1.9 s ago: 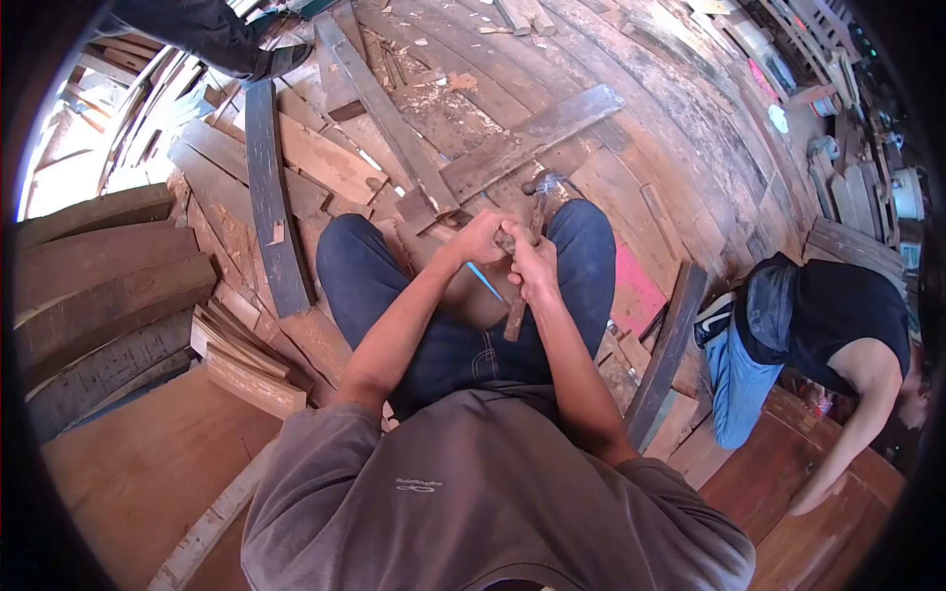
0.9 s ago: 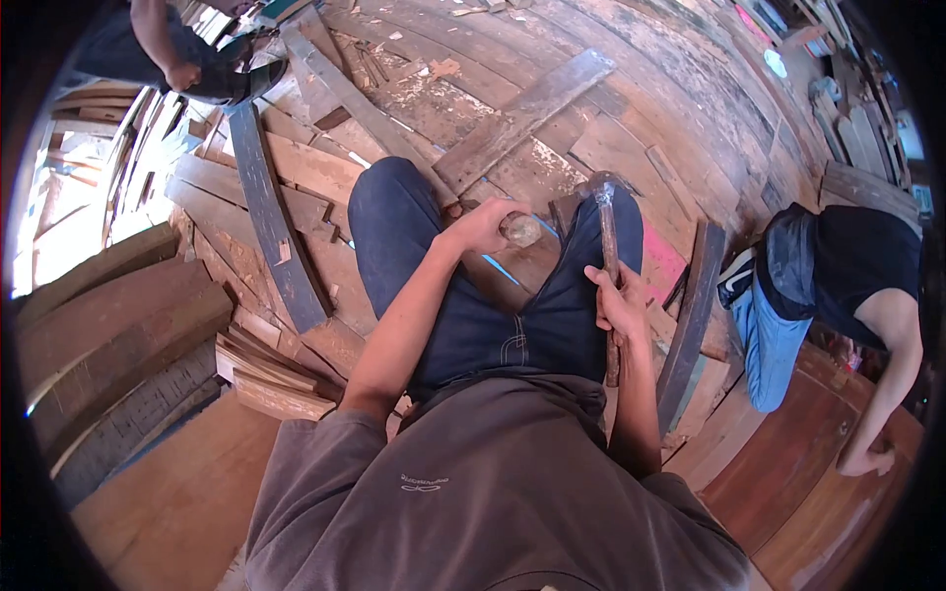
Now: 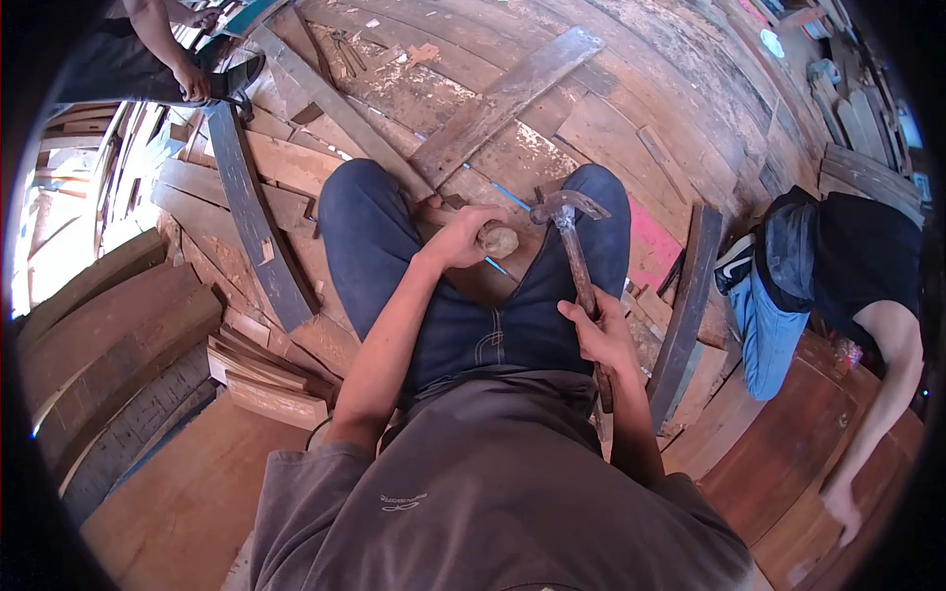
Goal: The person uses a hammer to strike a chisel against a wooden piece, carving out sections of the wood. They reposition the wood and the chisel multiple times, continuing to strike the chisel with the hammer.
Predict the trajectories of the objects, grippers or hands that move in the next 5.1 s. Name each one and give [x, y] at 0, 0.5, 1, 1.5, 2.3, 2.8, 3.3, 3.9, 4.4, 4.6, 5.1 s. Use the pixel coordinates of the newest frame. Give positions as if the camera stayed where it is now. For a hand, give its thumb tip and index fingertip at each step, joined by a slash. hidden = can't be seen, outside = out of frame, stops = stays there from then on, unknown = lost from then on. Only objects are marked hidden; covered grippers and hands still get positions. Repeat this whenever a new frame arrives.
claw hammer with wooden handle: [579, 275] [570, 270] [569, 281] [571, 288] [601, 288] [625, 253] [600, 268] [576, 288] [585, 298] [581, 286] [618, 275]
wood-handled chisel: [483, 229] [477, 243] [471, 230] [468, 224] [460, 220] [461, 222] [471, 233] [478, 226] [478, 219] [475, 218] [485, 218]
left hand: [493, 246]/[505, 226] [489, 257]/[492, 235] [492, 243]/[487, 220] [485, 235]/[481, 214] [474, 235]/[476, 204] [478, 240]/[477, 215] [490, 253]/[495, 230] [489, 245]/[500, 219] [487, 235]/[493, 209] [484, 231]/[492, 204] [491, 230]/[502, 202]
right hand: [563, 303]/[576, 311] [564, 293]/[572, 305] [569, 307]/[579, 317] [560, 307]/[572, 310] [578, 311]/[580, 329] [611, 286]/[615, 305] [592, 292]/[599, 315] [568, 312]/[580, 326] [565, 316]/[570, 316] [572, 308]/[580, 321] [601, 301]/[603, 308]

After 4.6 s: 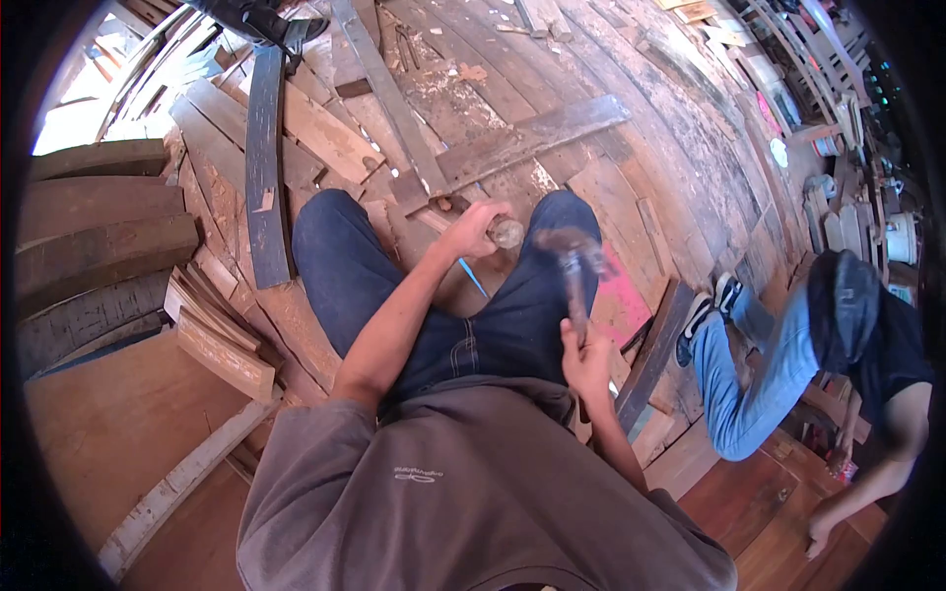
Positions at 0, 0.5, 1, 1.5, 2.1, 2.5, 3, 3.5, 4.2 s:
claw hammer with wooden handle: [576, 303] [613, 298] [662, 271] [628, 252] [620, 251] [629, 277] [620, 287] [615, 277] [631, 257]
wood-handled chisel: [489, 225] [497, 228] [514, 258] [527, 237] [540, 262] [548, 293] [541, 297] [545, 295] [583, 263]
long narrow grey wooden plank: [390, 100] [390, 100] [390, 100] [390, 100] [390, 100] [378, 82] [380, 113] [395, 123] [424, 133]
left hand: [494, 239]/[509, 216] [499, 241]/[517, 218] [514, 279]/[531, 264] [539, 261]/[551, 228] [452, 203]/[482, 163] [406, 169]/[424, 129] [465, 188]/[463, 151] [449, 168]/[452, 130] [480, 176]/[485, 148]
right hand: [565, 321]/[568, 336] [594, 318]/[592, 327] [644, 278]/[638, 304] [598, 258]/[614, 277] [588, 265]/[596, 262] [597, 301]/[606, 299] [590, 309]/[601, 306] [582, 309]/[603, 297] [591, 272]/[609, 269]

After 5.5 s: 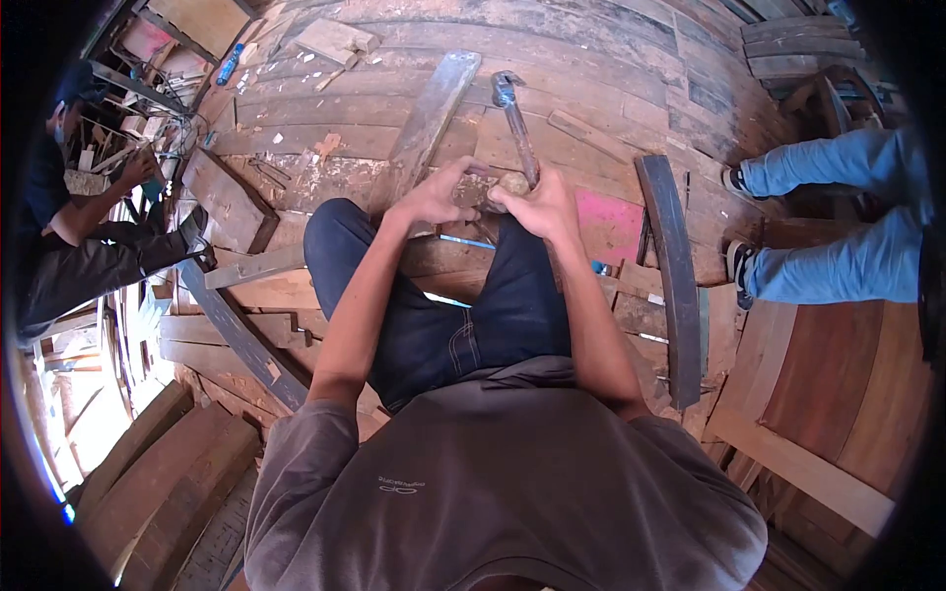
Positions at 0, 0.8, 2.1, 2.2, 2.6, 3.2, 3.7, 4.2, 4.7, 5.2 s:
claw hammer with wooden handle: [526, 157] [557, 195] [581, 257] [568, 268] [592, 248] [638, 244] [612, 250] [645, 223] [642, 230] [597, 248]
wood-handled chisel: [497, 189] [499, 217] [481, 212] [484, 211] [484, 213] [513, 226] [488, 203] [484, 206] [504, 219] [495, 208]
left hand: [474, 216]/[485, 168] [509, 223]/[508, 203] [497, 216]/[487, 203] [499, 217]/[489, 202] [495, 219]/[490, 200] [521, 230]/[517, 212] [499, 206]/[493, 192] [495, 211]/[487, 195] [512, 222]/[508, 208] [505, 213]/[498, 199]
right hand: [494, 194]/[518, 181] [532, 216]/[555, 229] [572, 284]/[577, 290] [562, 290]/[566, 295] [578, 278]/[579, 293] [624, 269]/[628, 286] [604, 283]/[606, 291] [616, 250]/[609, 273] [630, 253]/[632, 268] [594, 276]/[594, 287]

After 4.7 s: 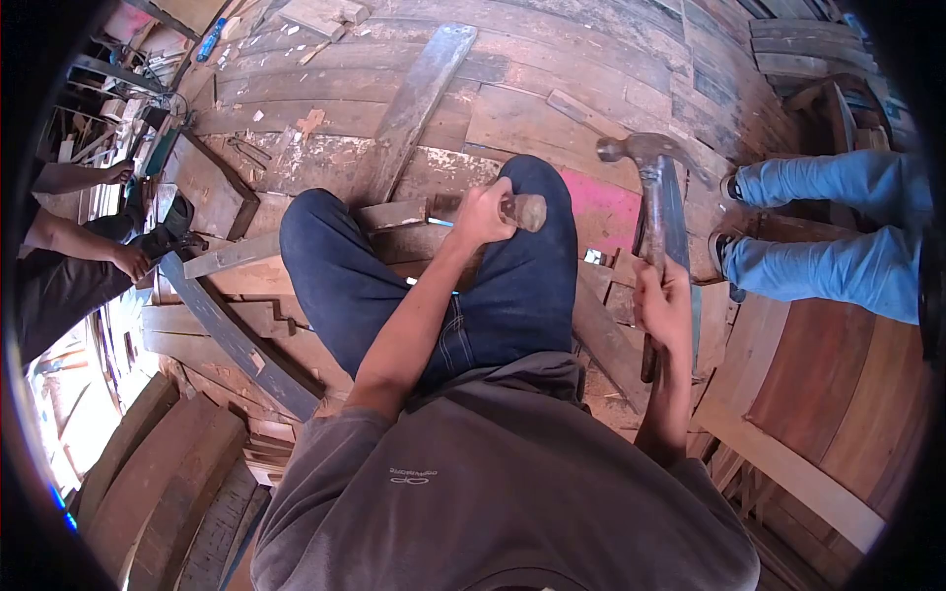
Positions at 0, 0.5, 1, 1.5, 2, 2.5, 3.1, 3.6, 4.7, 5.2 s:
claw hammer with wooden handle: [653, 236] [604, 252] [632, 249] [649, 247] [629, 253] [673, 281] [631, 271] [573, 257] [661, 243] [610, 233]
wood-handled chisel: [501, 210] [492, 198] [480, 191] [483, 201] [485, 201] [507, 207] [493, 198] [474, 194] [498, 199] [470, 183]
left hand: [510, 213]/[505, 198] [502, 203]/[495, 188] [493, 195]/[482, 181] [491, 204]/[487, 186] [497, 201]/[489, 188] [526, 218]/[516, 200] [517, 206]/[504, 193] [508, 196]/[492, 184] [518, 206]/[504, 193] [500, 182]/[482, 174]
right hand: [639, 260]/[640, 276] [599, 282]/[599, 293] [617, 285]/[618, 294] [631, 279]/[626, 288] [616, 280]/[615, 290] [656, 289]/[651, 316] [619, 301]/[621, 323] [567, 280]/[574, 285] [648, 276]/[651, 297] [609, 273]/[605, 279]

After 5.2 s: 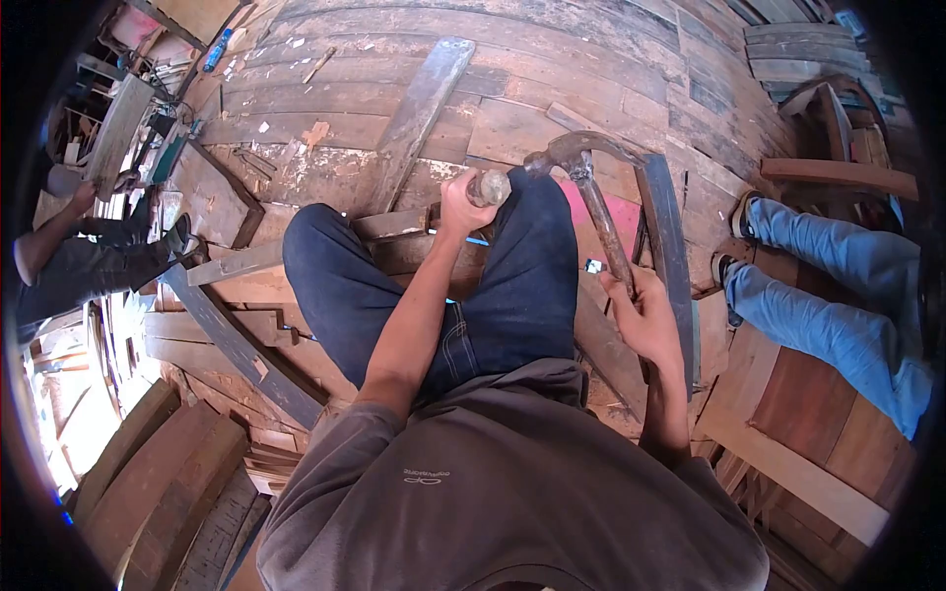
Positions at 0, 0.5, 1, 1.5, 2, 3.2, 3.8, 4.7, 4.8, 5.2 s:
claw hammer with wooden handle: [609, 239] [614, 235] [617, 226] [646, 247] [628, 251] [604, 231] [687, 219] [754, 206] [742, 209] [642, 214]
wood-handled chisel: [473, 194] [467, 196] [469, 196] [492, 215] [484, 209] [473, 199] stops
left hand: [502, 193]/[484, 185] [491, 198]/[477, 175] [494, 197]/[480, 184] [511, 222]/[501, 207] [508, 213]/[493, 200] [499, 201]/[486, 182] [499, 206]/[486, 194] stops
right hand: [609, 278]/[605, 285] [606, 282]/[601, 294] [609, 261]/[610, 285] [637, 281]/[638, 299] [623, 290]/[624, 302] [605, 256]/[603, 274] [680, 246]/[664, 255] [739, 235]/[720, 252] [727, 237]/[707, 254] [643, 241]/[642, 253]

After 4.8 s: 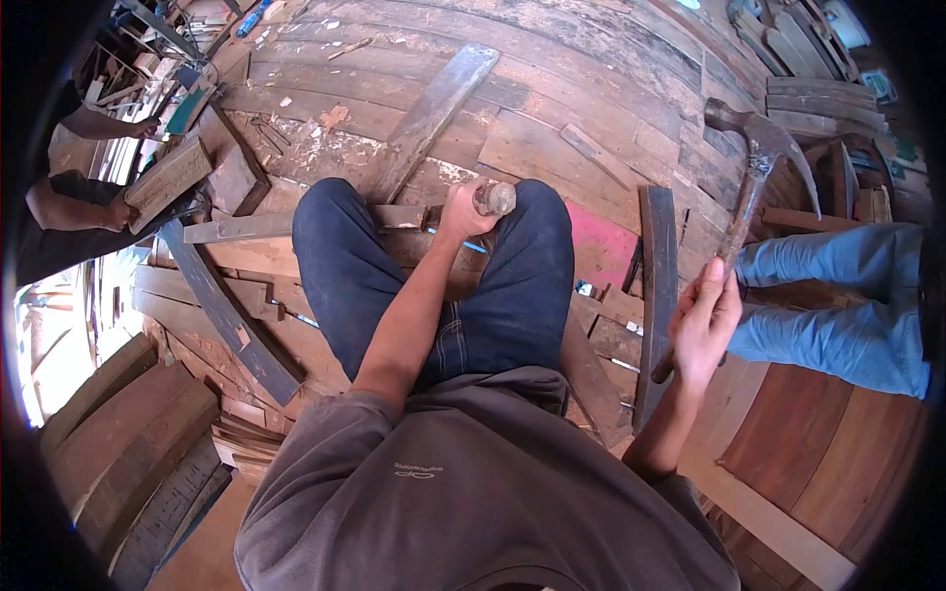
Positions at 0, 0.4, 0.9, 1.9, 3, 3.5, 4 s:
claw hammer with wooden handle: [733, 239] [637, 234] [596, 252] [623, 275] [603, 269] [528, 246] [639, 224]
wood-handled chisel: [479, 202] [476, 203] [467, 200] [498, 221] [462, 200] stops
left hand: [501, 208]/[489, 195] [499, 209]/[486, 197] [487, 203]/[474, 185] [514, 237]/[508, 216] [485, 211]/[472, 182] [481, 201]/[471, 178] [477, 205]/[464, 175]
right hand: [716, 264]/[694, 278] [635, 260]/[633, 272] [585, 275]/[590, 283] [615, 296]/[611, 308] [586, 303]/[585, 312] [522, 264]/[527, 287] [619, 261]/[615, 280]

